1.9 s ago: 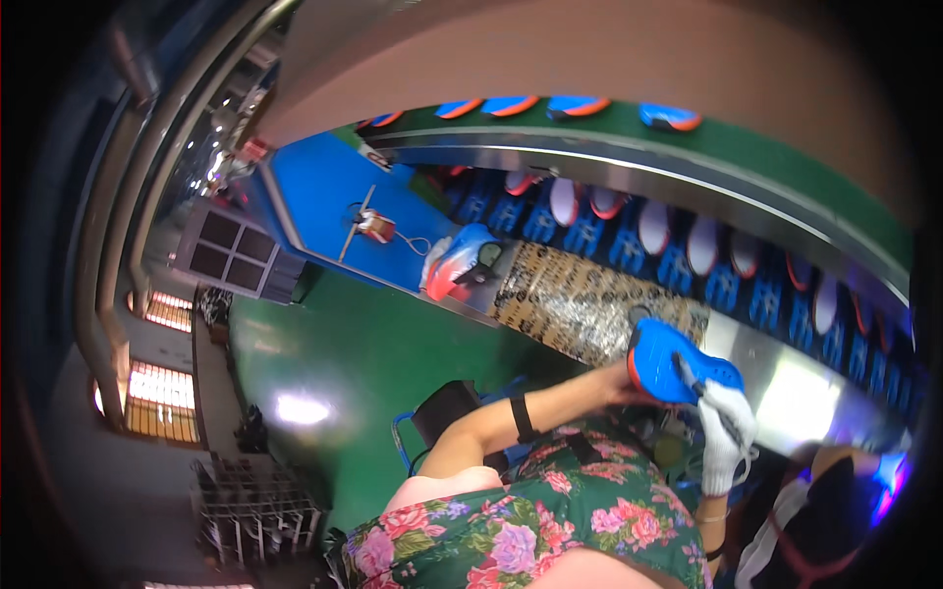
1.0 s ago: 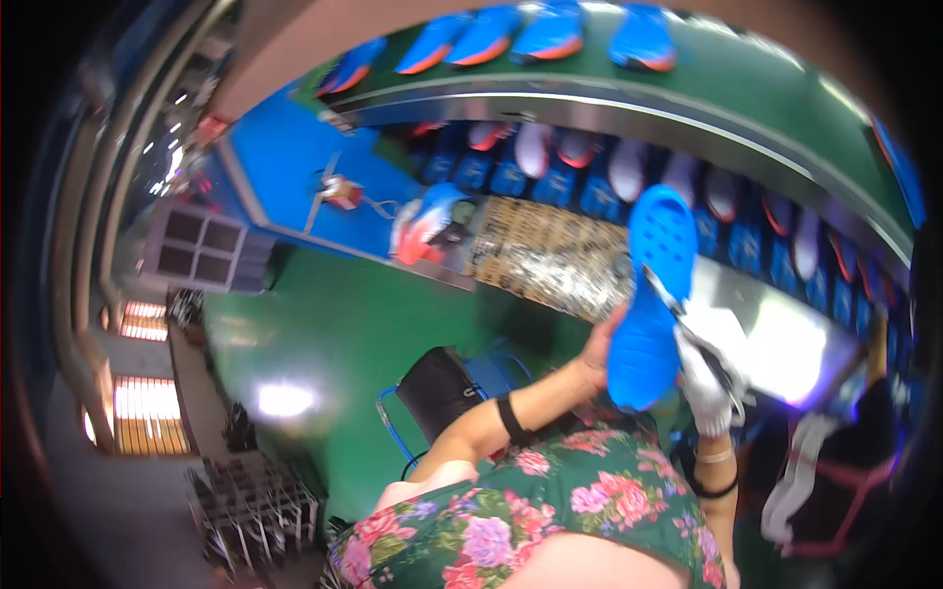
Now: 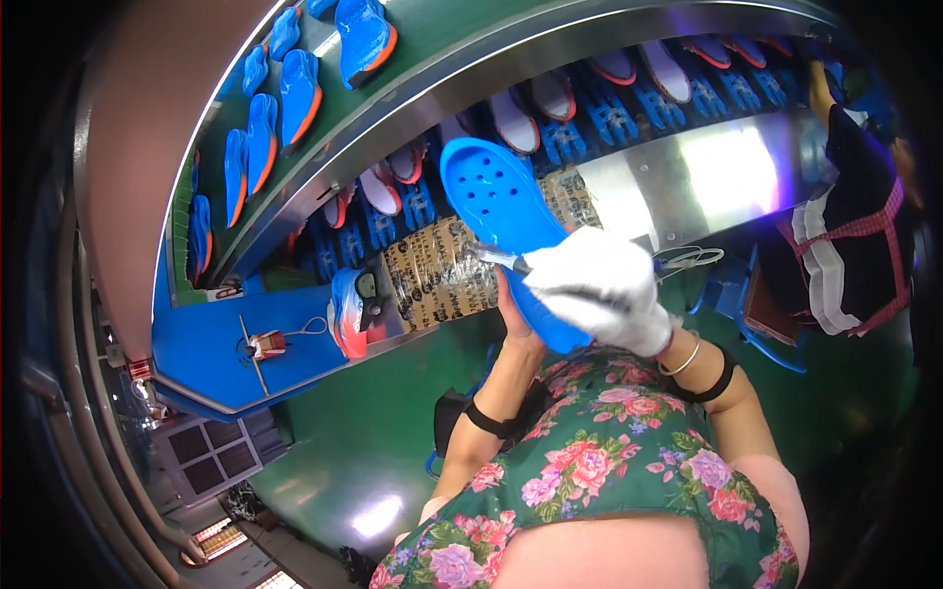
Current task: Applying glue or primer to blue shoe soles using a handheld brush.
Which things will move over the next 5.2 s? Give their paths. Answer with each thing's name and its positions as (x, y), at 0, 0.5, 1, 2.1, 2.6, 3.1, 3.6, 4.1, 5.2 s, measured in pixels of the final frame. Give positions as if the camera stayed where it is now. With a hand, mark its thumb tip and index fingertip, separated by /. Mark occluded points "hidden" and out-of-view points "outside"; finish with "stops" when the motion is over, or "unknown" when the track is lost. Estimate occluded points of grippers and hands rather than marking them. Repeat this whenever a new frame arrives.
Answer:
glue brush with hose: (516, 264) (543, 225) (540, 298) (570, 306) (570, 289) (585, 257) (568, 295) (625, 261) (610, 254)
blue shoe sole: (516, 236) (497, 211) (503, 198) (552, 188) (585, 191) (559, 189) (563, 205) (513, 162) (387, 18)
left hand: (487, 268)/(545, 231) (472, 229)/(526, 187) (462, 220)/(549, 176) (480, 204)/(581, 186) (505, 179)/(589, 191) (501, 185)/(567, 188) (509, 209)/(587, 208) (446, 182)/(544, 152) outside
right hand: (552, 296)/(537, 275) (566, 271)/(559, 252) (570, 316)/(560, 307) (594, 315)/(594, 307) (593, 312)/(592, 302) (609, 276)/(608, 256) (581, 331)/(570, 323) (650, 266)/(649, 254) (627, 259)/(626, 247)

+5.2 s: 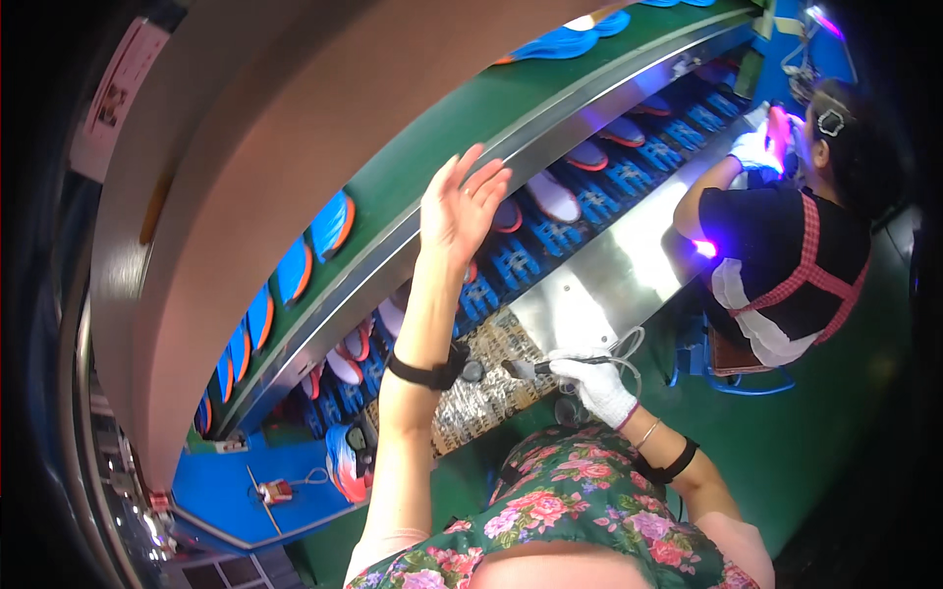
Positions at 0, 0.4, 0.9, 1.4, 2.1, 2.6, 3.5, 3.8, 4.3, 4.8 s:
glue brush with hose: (542, 368) (578, 347) (568, 344) (567, 318) (477, 334) (465, 325) (480, 377) (487, 386) (499, 378) (504, 423)
blue shoe sole: (553, 49) (536, 48) (490, 64) (418, 310) (488, 371) (486, 364) (478, 345) (470, 345) (455, 337) (464, 328)
left hand: (451, 158)/(480, 149) (597, 62)/(553, 38) (455, 63)/(462, 65) (419, 339)/(440, 296) (433, 381)/(480, 335) (439, 368)/(487, 334) (427, 357)/(476, 325) (423, 354)/(486, 324) (403, 359)/(478, 335) (401, 334)/(476, 308)
right hand: (558, 368)/(554, 358) (588, 350)/(586, 341) (580, 346)/(574, 337) (586, 320)/(578, 315) (507, 348)/(496, 331) (491, 347)/(483, 328) (510, 391)/(498, 380) (515, 397)/(508, 389) (525, 409)/(513, 398) (534, 440)/(520, 430)

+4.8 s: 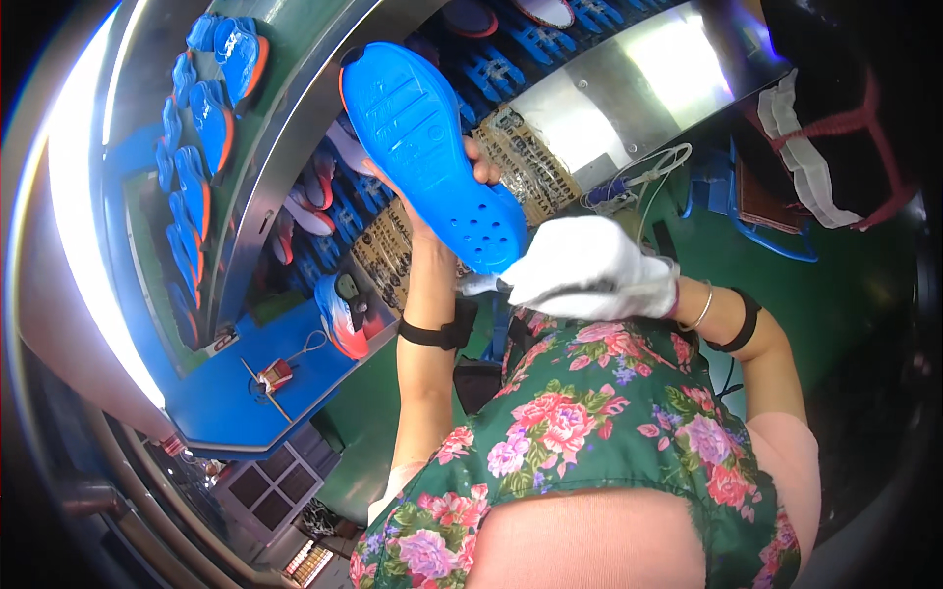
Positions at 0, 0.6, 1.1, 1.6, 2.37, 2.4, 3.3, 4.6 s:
glue brush with hose: (498, 284) (513, 269) (541, 181) (532, 158) (489, 137) (487, 145) (504, 217) (521, 233)
blue shoe sole: (430, 155) (476, 148) (517, 186) (499, 162) (485, 138) (477, 136) (441, 110) (489, 98)
left hand: (354, 172)/(450, 122) (394, 125)/(503, 123) (494, 174)/(539, 164) (437, 196)/(514, 148) (449, 165)/(511, 121) (446, 162)/(506, 117) (397, 149)/(495, 80) (417, 118)/(526, 90)
right hand: (539, 306)/(521, 296) (544, 275)/(532, 268) (569, 189)/(558, 173) (570, 179)/(559, 161) (543, 164)/(526, 143) (539, 174)/(521, 153) (541, 253)/(520, 245) (557, 247)/(550, 231)

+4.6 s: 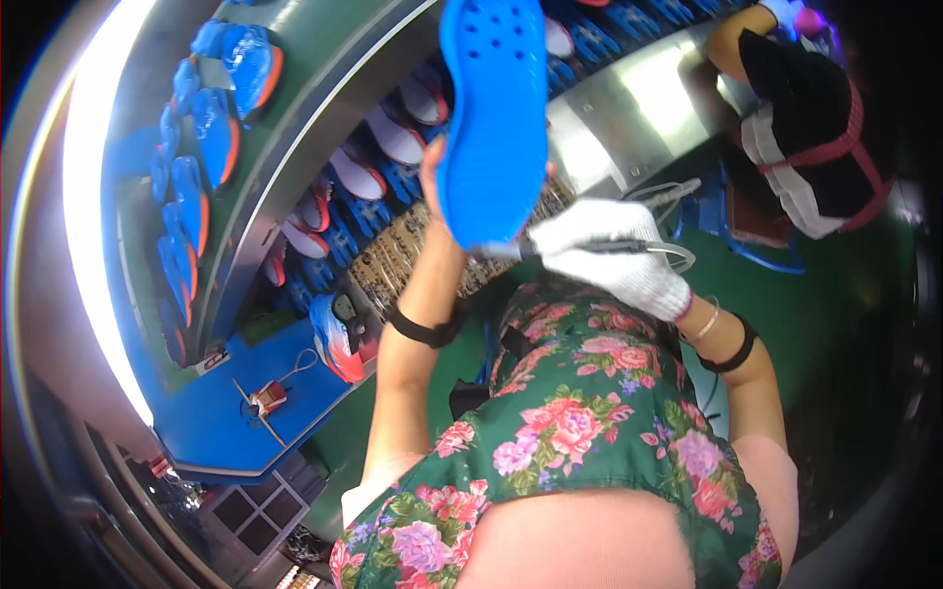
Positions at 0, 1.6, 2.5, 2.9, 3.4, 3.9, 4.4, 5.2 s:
glue brush with hose: (525, 250) (644, 147) (680, 83) (625, 31) (607, 79) (627, 122) (619, 186) (628, 217)
blue shoe sole: (494, 121) outside stops
blue shoe sole: hidden outside (545, 121) (609, 132) (581, 153) (548, 141) (532, 107) (588, 124)
right hand: (559, 263)/(553, 247) (661, 157)/(653, 148) (710, 112)/(701, 88) (655, 88)/(649, 53) (636, 128)/(626, 103) (660, 162)/(656, 144) (644, 217)/(644, 203) (656, 256)/(653, 239)

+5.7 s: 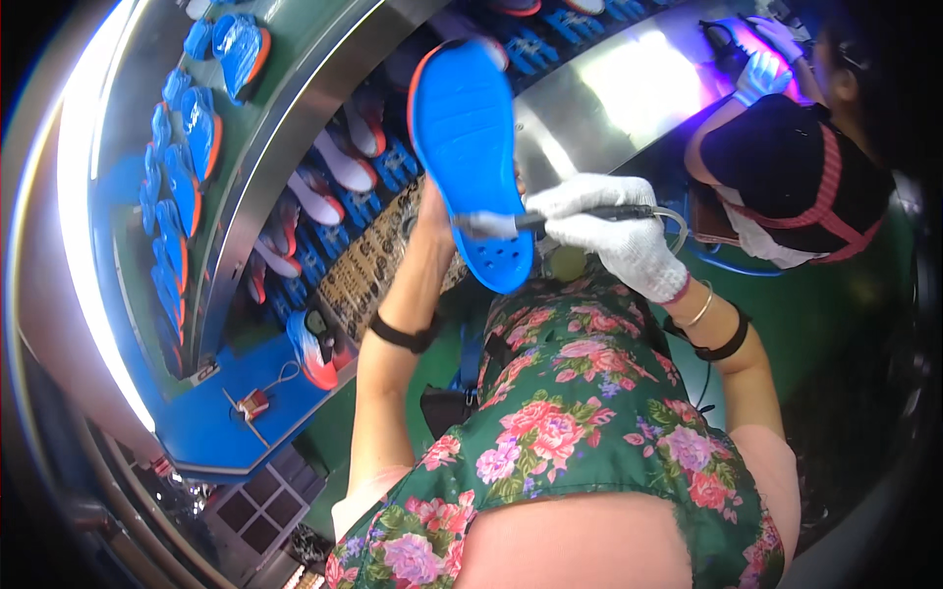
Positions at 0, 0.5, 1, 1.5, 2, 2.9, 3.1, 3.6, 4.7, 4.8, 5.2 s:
glue brush with hose: (525, 221) (527, 202) (526, 106) (511, 130) (494, 197) (500, 293) (518, 236) (512, 310) (544, 194) (545, 202) (578, 174)
blue shoe sole: (470, 162) (496, 185) (514, 190) (490, 164) (451, 117) (478, 127) (500, 146) (513, 161) outside stops
left hand: (428, 135)/(506, 139) (435, 199)/(493, 180) (463, 215)/(543, 184) (455, 183)/(514, 152) (414, 152)/(497, 102) (413, 157)/(531, 134) (411, 158)/(530, 133) (427, 163)/(546, 148) (271, 46)/outside (299, 22)/outside unknown
right hand: (554, 231)/(544, 215) (559, 223)/(553, 212) (559, 162)/(548, 140) (542, 183)/(529, 163) (530, 221)/(524, 205) (531, 320)/(522, 313) (549, 267)/(545, 257) (541, 329)/(535, 320) (571, 201)/(564, 191) (568, 209)/(559, 196) (595, 183)/(586, 173)

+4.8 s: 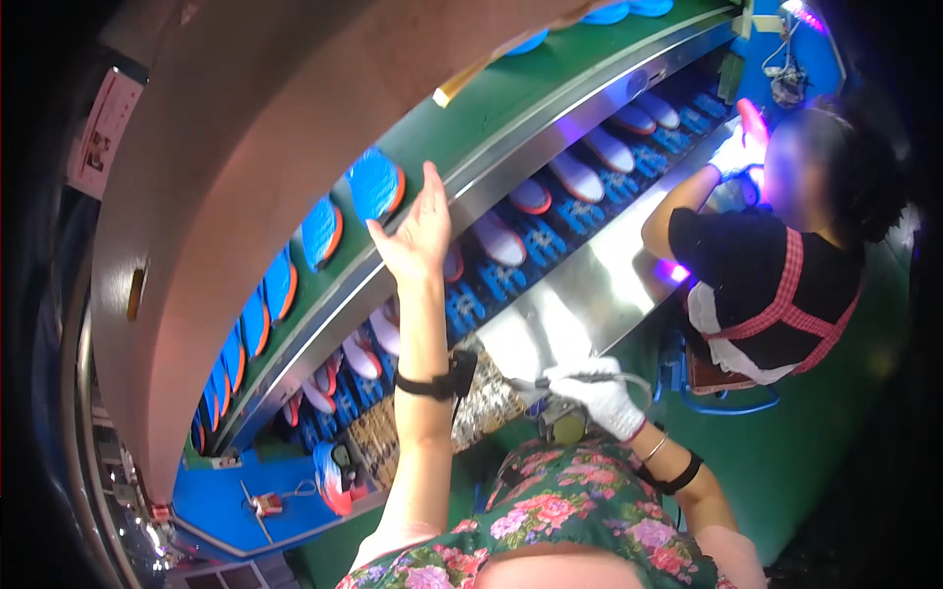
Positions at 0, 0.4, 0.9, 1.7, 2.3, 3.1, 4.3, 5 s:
glue brush with hose: (542, 383) (569, 359) (574, 344) (561, 315) (478, 324) (492, 366) (502, 395) (505, 397)
blue shoe sole: hidden hidden (506, 51) (434, 292) (499, 351) (511, 352) (461, 332) (470, 317)
left hand: (368, 216)/(426, 176) (560, 58)/(525, 45) (509, 54)/(490, 48) (430, 325)/(454, 281) (431, 346)/(482, 311) (451, 341)/(504, 311) (399, 347)/(493, 324) (409, 306)/(496, 296)
right hand: (560, 388)/(553, 378) (582, 366)/(576, 358) (584, 351)/(580, 340) (584, 323)/(574, 305) (502, 344)/(497, 328) (505, 407)/(497, 389) (521, 425)/(517, 414) (518, 429)/(513, 420)

